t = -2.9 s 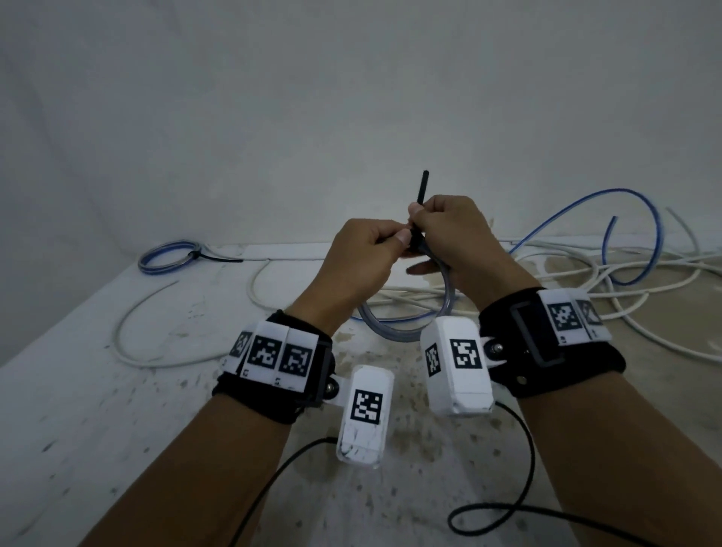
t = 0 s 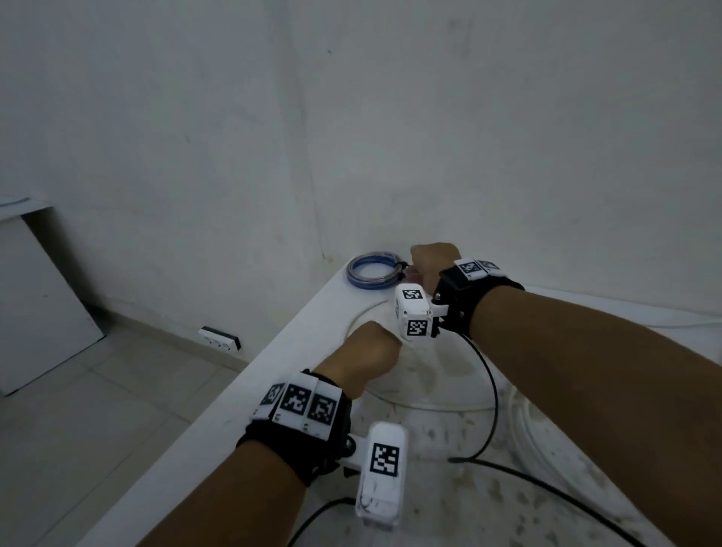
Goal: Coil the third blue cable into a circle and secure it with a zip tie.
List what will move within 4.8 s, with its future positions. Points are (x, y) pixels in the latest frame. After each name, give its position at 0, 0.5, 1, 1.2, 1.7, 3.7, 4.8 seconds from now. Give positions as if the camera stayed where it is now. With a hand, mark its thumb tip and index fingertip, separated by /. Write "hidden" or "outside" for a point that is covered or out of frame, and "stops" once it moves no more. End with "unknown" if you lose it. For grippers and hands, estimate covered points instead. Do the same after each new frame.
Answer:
right hand: (402, 256)/(414, 264) outside outside outside outside outside outside

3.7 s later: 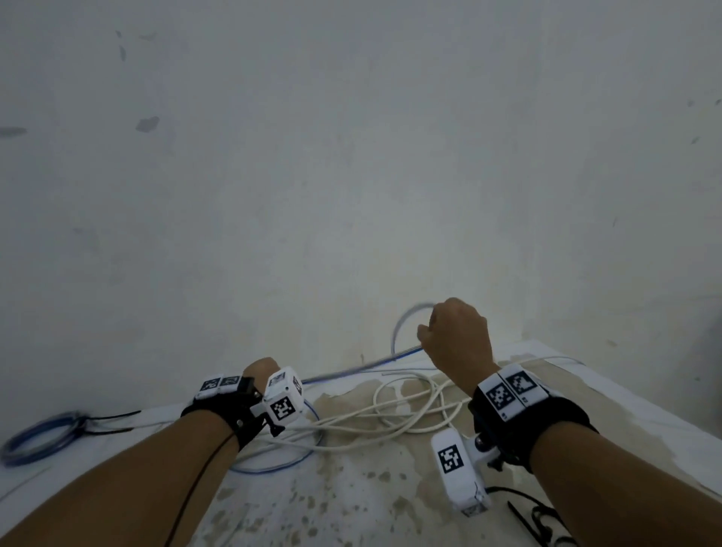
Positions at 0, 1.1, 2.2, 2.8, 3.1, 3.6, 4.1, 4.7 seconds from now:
blue cable: (378, 361) (320, 399) (262, 376) (279, 386) (288, 378) (297, 380) (307, 383) (297, 378)
left hand: (282, 372)/(293, 372) (264, 358)/(267, 365) (212, 414)/(216, 412) (212, 396)/(226, 393) (227, 376)/(242, 374) (237, 363)/(249, 370) (277, 358)/(279, 352) (263, 356)/(273, 360)
right hand: (423, 321)/(440, 333) (413, 354)/(402, 367) (298, 343)/(278, 356) (305, 357)/(290, 375) (287, 357)/(267, 356) (256, 358)/(243, 358) (298, 347)/(292, 348) (294, 349)/(290, 338)

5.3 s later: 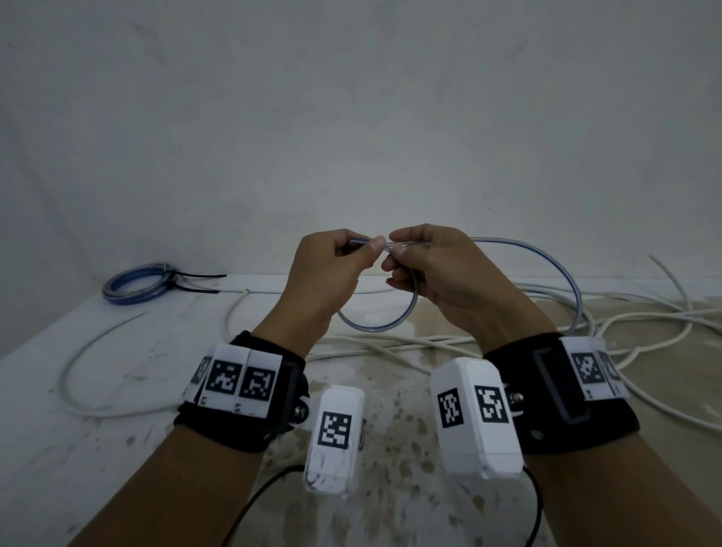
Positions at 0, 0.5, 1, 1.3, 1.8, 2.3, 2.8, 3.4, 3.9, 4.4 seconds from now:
blue cable: (384, 284) (373, 301) (369, 295) (378, 295) (381, 298) (387, 304) (387, 309) (506, 75) (609, 161) (525, 180)
left hand: (380, 236)/(381, 246) (373, 243)/(377, 262) (366, 252)/(370, 256) (381, 257)/(383, 263) (383, 261)/(389, 267) (389, 274)/(393, 278) (390, 268)/(391, 273) (558, 292)/(625, 323) (509, 234)/(526, 220) (468, 149)/(481, 154)
right hand: (394, 246)/(388, 241) (393, 254)/(381, 268) (398, 248)/(392, 258) (383, 243)/(383, 264) (393, 261)/(385, 285) (395, 279)/(395, 291) (394, 271)/(396, 300) (570, 12)/(556, 39) (708, 109)/(692, 129) (585, 146)/(579, 164)

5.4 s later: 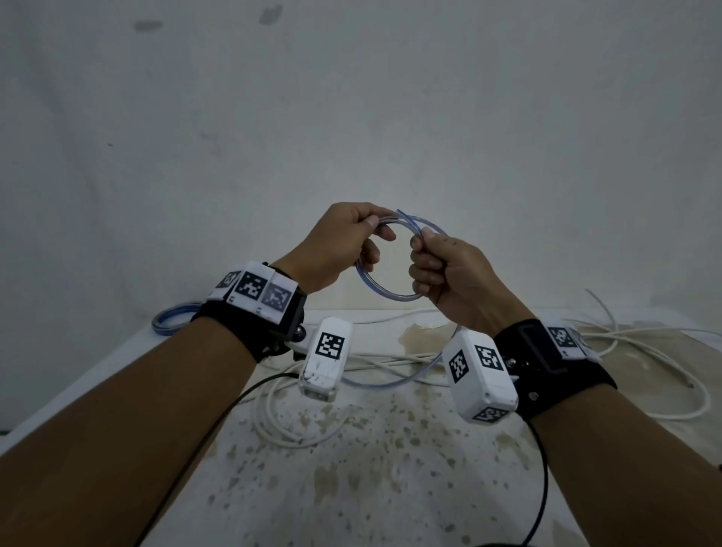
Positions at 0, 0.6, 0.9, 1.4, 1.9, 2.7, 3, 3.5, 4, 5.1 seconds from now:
blue cable: (397, 258) (392, 271) (390, 268) (390, 266) (406, 275) (440, 236) (423, 256) (403, 270) (392, 268) (381, 287)
left hand: (370, 219)/(393, 218) (406, 220)/(400, 245) (396, 215)/(389, 240) (391, 208)/(392, 229) (410, 220)/(410, 240) (423, 268)/(414, 321) (390, 277)/(403, 282) (365, 246)/(376, 249) (360, 235)/(375, 243) (362, 241)/(385, 243)
right hand: (422, 231)/(418, 248) (413, 238)/(410, 261) (425, 228)/(407, 260) (413, 226)/(412, 247) (422, 244)/(400, 261) (479, 214)/(468, 230) (464, 236)/(451, 251) (436, 253)/(425, 269) (424, 247)/(415, 266) (405, 253)/(405, 277)

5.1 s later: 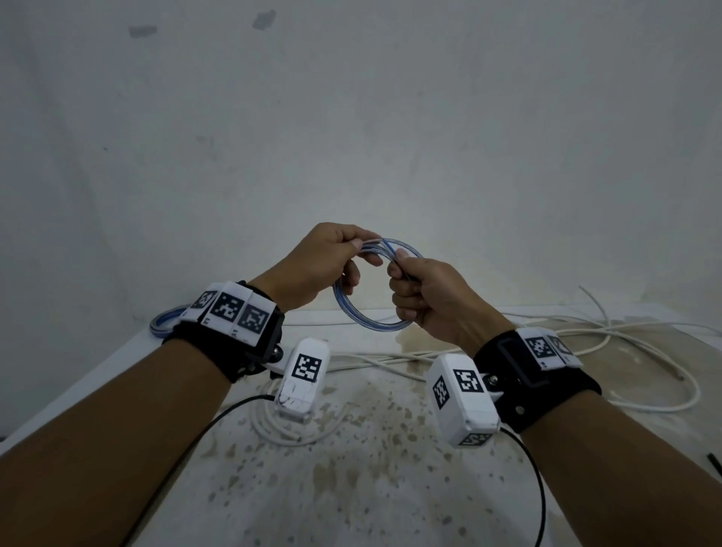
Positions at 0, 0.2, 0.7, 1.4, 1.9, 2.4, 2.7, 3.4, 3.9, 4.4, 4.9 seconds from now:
blue cable: (376, 285) (376, 288) (374, 293) (377, 287) (391, 312) (388, 324) (400, 335) (489, 401) (597, 439) (627, 471) (597, 455)
left hand: (356, 240)/(379, 242) (361, 243)/(381, 249) (374, 244)/(370, 256) (366, 236)/(363, 247) (390, 267)/(388, 275) (386, 279)/(381, 291) (390, 278)/(384, 290) (473, 338)/(477, 357) (582, 373)/(587, 392) (616, 393)/(620, 412) (586, 384)/(587, 402)
right hand: (398, 251)/(399, 275) (394, 254)/(399, 278) (394, 245)/(379, 271) (398, 250)/(389, 273) (396, 259)/(398, 287) (392, 272)/(391, 302) (402, 271)/(398, 305) (496, 330)/(485, 370) outside outside outside

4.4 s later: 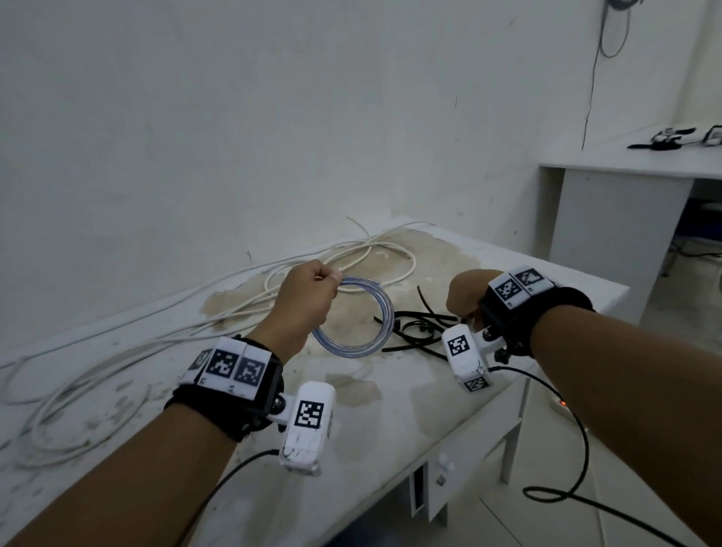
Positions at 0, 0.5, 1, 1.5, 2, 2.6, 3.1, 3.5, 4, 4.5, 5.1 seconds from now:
blue cable: (353, 318) (336, 318) (305, 302) (153, 348) (188, 344) (185, 329) (184, 320) (154, 319) (163, 319) (159, 325) (167, 316)
black zip tie: (429, 324) (422, 322) (362, 273) (154, 312) (181, 332) (189, 274) (179, 282) (132, 284) (153, 285) (156, 289) (170, 284)
left hand: (335, 271)/(340, 282) (318, 273)/(320, 284) (285, 260)/(285, 273) (132, 306)/(129, 318) (165, 312)/(170, 316) (162, 294)/(166, 299) (165, 282)/(178, 289) (127, 289)/(136, 293) (130, 289)/(142, 294) (140, 287)/(148, 297) (157, 273)/(169, 283)
right hand: (454, 317)/(452, 311) (455, 315)/(461, 310) (370, 234)/(373, 237) (141, 294)/(137, 292) (175, 287)/(169, 289) (174, 286)/(170, 288) (162, 270)/(163, 275) (131, 293)/(129, 288) (148, 264)/(141, 263) (153, 272)/(146, 272) (155, 263)/(163, 270)

